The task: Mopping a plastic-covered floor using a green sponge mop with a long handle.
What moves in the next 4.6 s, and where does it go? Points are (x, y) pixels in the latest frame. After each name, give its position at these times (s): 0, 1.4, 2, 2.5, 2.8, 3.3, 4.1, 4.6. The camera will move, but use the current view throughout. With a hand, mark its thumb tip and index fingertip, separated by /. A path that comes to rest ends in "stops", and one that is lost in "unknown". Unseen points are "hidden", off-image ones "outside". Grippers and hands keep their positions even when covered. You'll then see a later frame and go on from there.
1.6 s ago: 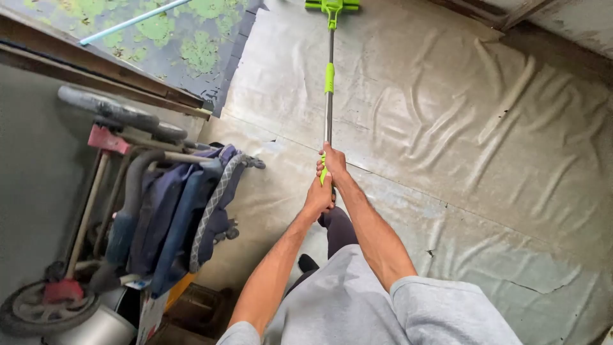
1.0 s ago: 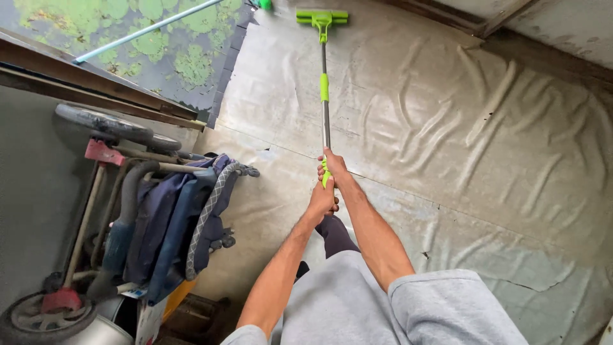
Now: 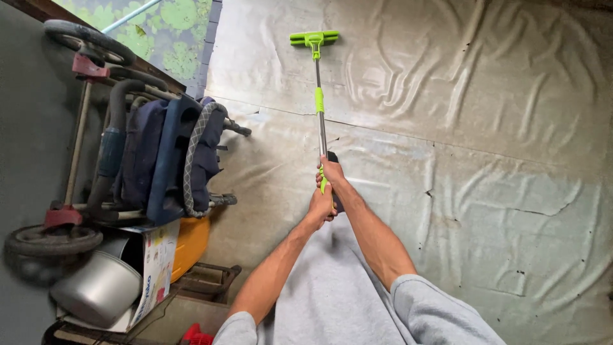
green sponge mop with long handle: (319, 100) (332, 23) (344, 131) (347, 104) (356, 44) outside (363, 83) (358, 141)
left hand: (329, 184)/(330, 190) (343, 105)/(345, 116) (347, 217)/(346, 222) (346, 193)/(346, 201) (355, 127)/(353, 140) (374, 57)/(373, 72) (362, 163)/(361, 172) (355, 224)/(355, 232)
right hand: (322, 155)/(316, 168) (333, 84)/(327, 100) (339, 182)/(331, 195) (342, 160)/(332, 174) (349, 103)/(339, 118) (367, 36)/(356, 56) (355, 136)/(347, 148) (348, 192)/(340, 201)

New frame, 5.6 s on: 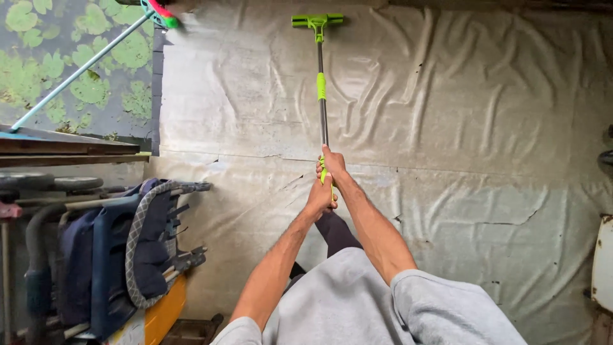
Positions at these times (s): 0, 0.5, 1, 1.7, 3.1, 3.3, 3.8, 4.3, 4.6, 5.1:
green sponge mop with long handle: (321, 86) (334, 90) (334, 194) (336, 256) (377, 91) (377, 130) (367, 230) (373, 310) (371, 340) (364, 309)
left hand: (330, 174)/(330, 182) (349, 176)/(351, 182) (339, 274)/(339, 275) outside (387, 178)/(387, 185) (384, 216)/(383, 221) (370, 320)/(368, 329) outside outside outside
right hand: (323, 144)/(317, 159) (338, 146)/(332, 160) (333, 236)/(324, 248) (335, 296)/(327, 305) (372, 147)/(365, 162) (371, 181)/(362, 194) (367, 277)/(363, 271) outside outside outside

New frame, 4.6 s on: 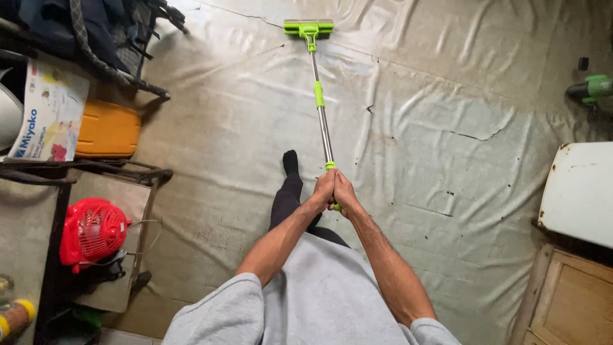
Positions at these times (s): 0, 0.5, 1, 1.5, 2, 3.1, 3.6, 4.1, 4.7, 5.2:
green sponge mop with long handle: (319, 95) (318, 56) outside outside outside outside (417, 18) outside outside outside
left hand: (333, 168)/(336, 187) (336, 127)/(340, 149) (329, 1)/(333, 34) outside outside (425, 24)/(429, 44) (467, 65)/(469, 79) (433, 13)/(437, 28) outside outside
right hand: (335, 172)/(335, 169) (337, 133)/(336, 130) (329, 8)/(329, 13) outside outside (426, 38)/(417, 45) (475, 71)/(464, 75) (449, 16)/(439, 20) outside outside

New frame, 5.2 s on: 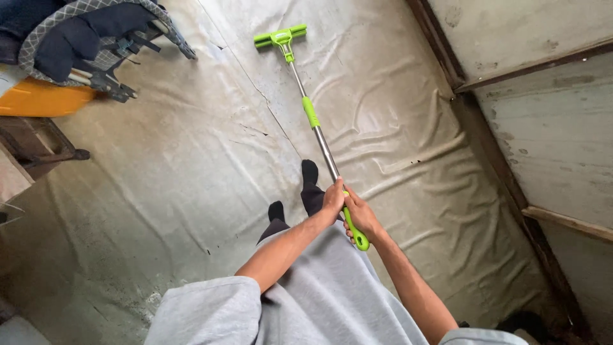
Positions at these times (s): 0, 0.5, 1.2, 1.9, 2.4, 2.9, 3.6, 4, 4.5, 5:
green sponge mop with long handle: (310, 112) (302, 146) (289, 244) (262, 143) (207, 48) (226, 83) (256, 206) (261, 230) (235, 182) (189, 68)
left hand: (344, 176)/(348, 189) (322, 198)/(324, 201) (315, 293)/(324, 286) (305, 216)/(313, 214) (249, 117)/(260, 121) (268, 153)/(279, 157) (286, 278)/(293, 270) (285, 301)/(290, 297) (255, 264)/(263, 259) (216, 154)/(228, 157)
right hand: (345, 196)/(344, 185) (323, 220)/(326, 206) (313, 302)/(317, 281) (293, 204)/(299, 185) (242, 111)/(250, 95) (264, 137)/(268, 128) (281, 241)/(285, 231) (278, 278)/(283, 272) (250, 236)/(255, 240) (216, 131)/(223, 146)

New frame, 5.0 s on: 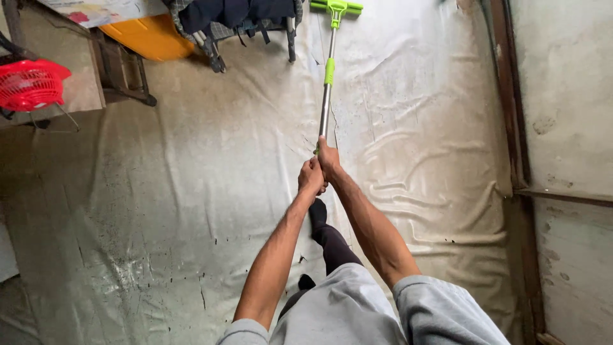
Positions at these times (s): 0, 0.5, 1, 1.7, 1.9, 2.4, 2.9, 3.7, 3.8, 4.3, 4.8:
green sponge mop with long handle: (329, 72) (326, 84) (301, 205) (259, 281) (263, 265) (269, 214) (282, 245) (290, 321) (293, 315) (318, 283) (327, 260)
left hand: (316, 158)/(319, 164) (309, 170)/(315, 175) (286, 284)/(292, 281) outside outside (272, 323)/(274, 314) (295, 339)/(306, 342) outside outside outside (336, 303)/(337, 312)
right hand: (319, 136)/(313, 152) (312, 149)/(309, 165) (285, 261)/(288, 267) outside (259, 328)/(266, 334) (273, 284)/(276, 297) (289, 283)/(288, 289) outside (299, 338)/(299, 342) (321, 312)/(328, 313) (328, 279)/(334, 279)

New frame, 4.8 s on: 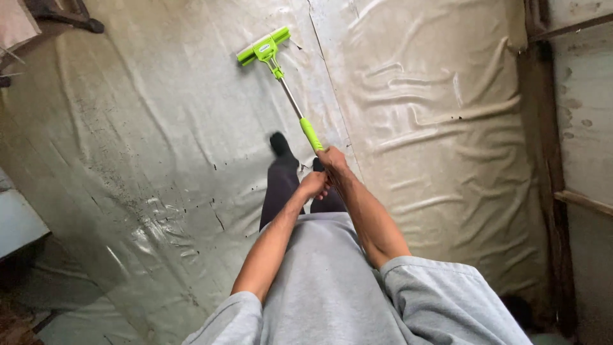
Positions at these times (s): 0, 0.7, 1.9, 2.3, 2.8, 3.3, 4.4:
green sponge mop with long handle: (311, 135) (282, 87) outside outside outside outside outside
left hand: (327, 174)/(330, 183) (269, 67)/(269, 81) outside outside outside outside outside
right hand: (314, 152)/(323, 156) (273, 78)/(284, 103) outside outside outside outside outside

